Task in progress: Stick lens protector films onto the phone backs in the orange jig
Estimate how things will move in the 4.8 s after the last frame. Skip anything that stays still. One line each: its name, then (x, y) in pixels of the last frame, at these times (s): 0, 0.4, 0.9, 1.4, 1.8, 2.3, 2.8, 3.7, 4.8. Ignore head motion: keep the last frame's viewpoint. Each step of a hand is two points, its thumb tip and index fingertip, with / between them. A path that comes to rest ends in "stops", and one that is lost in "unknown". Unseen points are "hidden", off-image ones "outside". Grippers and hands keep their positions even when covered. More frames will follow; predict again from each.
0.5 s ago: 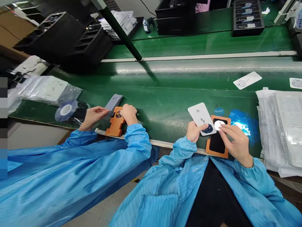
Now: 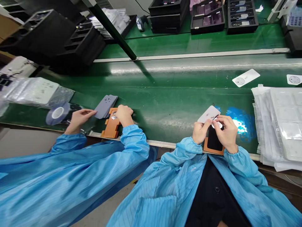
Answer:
white and grey lens protector applicator card: (209, 117) (211, 118) (216, 119) (218, 120) (209, 114) (222, 131) (219, 131) (217, 133) (238, 130)
left hand: (210, 119)/(213, 117) (213, 122)/(215, 118) (218, 125)/(220, 117) (221, 125)/(222, 118) (208, 117)/(211, 119) (215, 133)/(223, 130) (211, 133)/(219, 131) (209, 134)/(213, 131) (227, 133)/(222, 135)
right hand: (215, 121)/(215, 122) (218, 120)/(217, 120) (220, 120)/(219, 119) (222, 120)/(220, 119) (230, 119)/(230, 121) (232, 133)/(228, 127) (228, 136)/(220, 130) (225, 138)/(218, 126) (235, 129)/(232, 123)

